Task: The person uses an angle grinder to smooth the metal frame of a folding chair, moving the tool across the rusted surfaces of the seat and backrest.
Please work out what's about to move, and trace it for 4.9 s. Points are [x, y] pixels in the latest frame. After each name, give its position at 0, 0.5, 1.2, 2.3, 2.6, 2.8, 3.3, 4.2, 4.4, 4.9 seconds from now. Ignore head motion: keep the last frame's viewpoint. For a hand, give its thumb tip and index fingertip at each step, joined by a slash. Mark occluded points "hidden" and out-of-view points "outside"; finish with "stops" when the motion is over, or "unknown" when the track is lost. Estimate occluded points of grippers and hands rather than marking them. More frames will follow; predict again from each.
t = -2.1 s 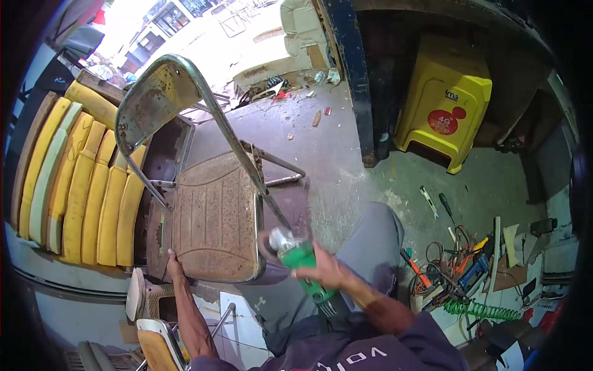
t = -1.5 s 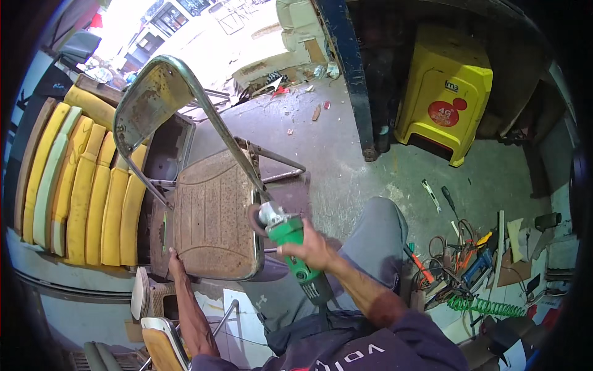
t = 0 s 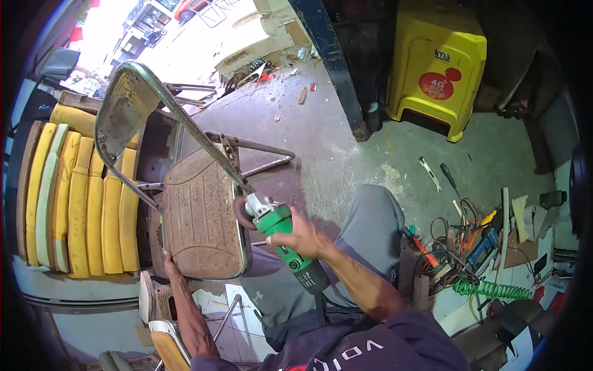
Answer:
green angle grinder: [279, 231] [290, 235] [291, 250] [294, 233] [307, 268] [316, 265] [317, 257] [326, 230] [326, 224] [322, 210]
rusty metal folding chair: [198, 190] [198, 187] [194, 194] [197, 185] [197, 186] [206, 178] [213, 169] stops
left hand: [163, 251]/[173, 246] [166, 249]/[178, 246] [163, 254]/[174, 248] [165, 252]/[176, 248] [167, 254]/[177, 250] [173, 254]/[183, 246] [179, 253]/[189, 247] stops
right hand: [270, 246]/[281, 222] [281, 240]/[285, 222] [286, 260]/[293, 232] [290, 252]/[300, 222] [300, 280]/[317, 248] [307, 277]/[326, 248] [304, 272]/[330, 242] [312, 241]/[337, 212] [313, 235]/[338, 207] [313, 222]/[340, 190]

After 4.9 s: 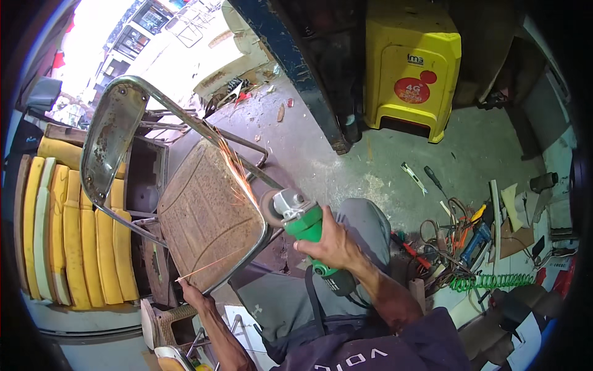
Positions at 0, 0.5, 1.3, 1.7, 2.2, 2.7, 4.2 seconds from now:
green angle grinder: [307, 230] [303, 220] [296, 204] [286, 203] [270, 209] [268, 197] [237, 163]
left hand: [178, 277]/[189, 274] [179, 279]/[190, 273] [182, 277]/[194, 272] [184, 279]/[194, 271] [185, 275]/[195, 265] [187, 273]/[199, 264] [191, 270]/[202, 267]
right hand: [298, 243]/[323, 209] [298, 235]/[319, 198] [296, 220]/[308, 181] [299, 223]/[299, 185] [285, 233]/[278, 193] [281, 214]/[276, 179] [250, 186]/[246, 146]

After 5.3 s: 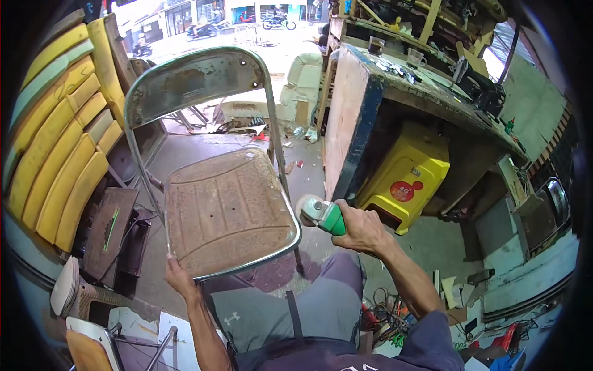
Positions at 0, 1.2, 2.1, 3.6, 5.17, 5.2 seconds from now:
green angle grinder: [330, 219] [319, 259] [329, 240] [291, 264] [304, 248] [303, 249]
rusty metal folding chair: [224, 189] [222, 188] [228, 185] [227, 181] [205, 177] [203, 180]
left hand: [167, 255]/[179, 252] [163, 255]/[174, 251] [168, 252]/[178, 248] [203, 250]/[205, 239] [143, 226]/[150, 219] [141, 227]/[148, 220]
right hand: [337, 237]/[340, 210] [313, 272]/[333, 245] [325, 257]/[342, 230] [285, 280]/[308, 251] [286, 262]/[318, 239] [286, 264]/[317, 240]

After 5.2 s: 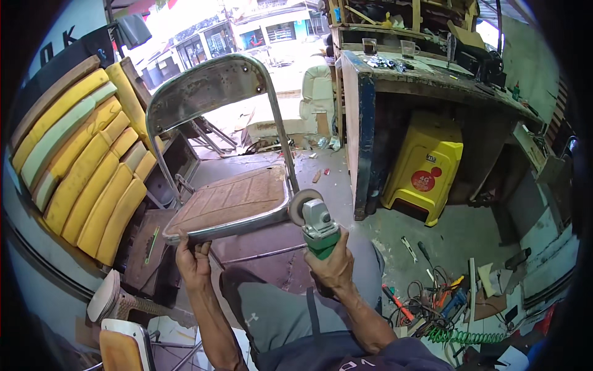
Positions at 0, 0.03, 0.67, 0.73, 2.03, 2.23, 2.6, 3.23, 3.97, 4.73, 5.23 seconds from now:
green angle grinder: [322, 238] [321, 239] [316, 253] [317, 253] [370, 256] [354, 251] [308, 263] [299, 265] [301, 261] [295, 216] [278, 211]
rusty metal folding chair: [232, 187] [230, 190] [215, 212] [210, 221] [244, 175] [237, 183] [222, 204] [215, 218] [216, 226] [218, 217] [216, 220]
left hand: [180, 231]/[186, 227] [178, 233]/[185, 228] [147, 246]/[155, 236] [144, 245]/[154, 235] [182, 183]/[185, 179] [182, 195]/[179, 192] [154, 220]/[158, 217] [148, 239]/[155, 235] [148, 246]/[155, 242] [154, 239]/[158, 235] [153, 240]/[159, 235]
right hand: [307, 253]/[334, 229] [306, 255]/[334, 230] [306, 269]/[329, 239] [308, 271]/[333, 240] [359, 264]/[377, 246] [343, 259]/[359, 241] [304, 273]/[305, 249] [298, 279]/[301, 252] [301, 278]/[303, 247] [302, 239]/[303, 210] [294, 226]/[284, 195]

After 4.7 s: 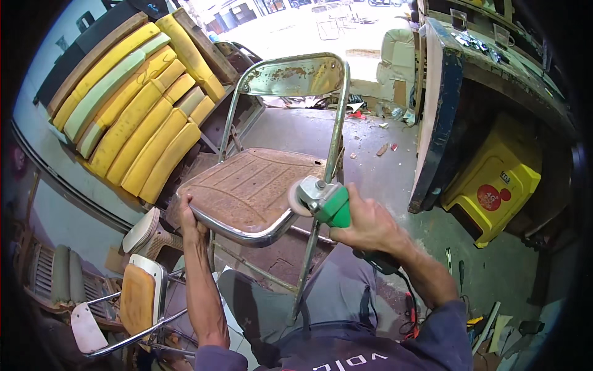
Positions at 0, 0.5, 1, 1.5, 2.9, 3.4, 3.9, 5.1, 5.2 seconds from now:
green angle grinder: [332, 206] [311, 199] [315, 183] [320, 176] [316, 243] [310, 250] [294, 253] [353, 238] [351, 240]
rusty metal folding chair: [259, 178] [258, 180] [255, 181] [259, 178] [266, 166] [265, 169] [266, 168] [268, 176] [265, 176]
left hand: [187, 193]/[195, 187] [188, 193]/[196, 187] [188, 194]/[196, 187] [188, 192]/[198, 185] [190, 175]/[197, 171] [192, 175]/[200, 171] [195, 173]/[202, 169] [193, 187]/[198, 183] [193, 190]/[197, 184]
right hand: [330, 236]/[345, 200] [324, 223]/[326, 180] [330, 205]/[333, 169] [339, 192]/[333, 161] [298, 256]/[332, 231] [295, 261]/[328, 236] [286, 265]/[317, 236] [351, 259]/[369, 231] [353, 260]/[368, 230]

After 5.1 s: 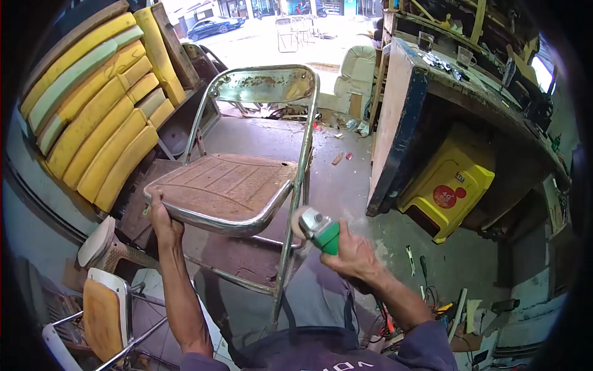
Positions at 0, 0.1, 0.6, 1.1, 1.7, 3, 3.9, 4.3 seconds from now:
green angle grinder: [325, 237] [324, 239] [319, 255] [324, 245] [316, 250] [357, 256] [411, 263] [413, 269]
rusty metal folding chair: [233, 180] [230, 180] [229, 178] [229, 182] [231, 183] [229, 184] [255, 174] [244, 162]
left hand: [157, 190]/[161, 186] [157, 192]/[160, 187] [158, 192]/[165, 187] [157, 194]/[164, 189] [152, 192]/[161, 187] [162, 209]/[167, 195] [210, 210]/[206, 218] [185, 184]/[185, 184]
right hand: [325, 257]/[340, 230] [328, 258]/[339, 229] [326, 268]/[330, 233] [319, 266]/[333, 236] [310, 268]/[328, 242] [346, 259]/[363, 244] [400, 268]/[416, 251] [405, 274]/[420, 258]

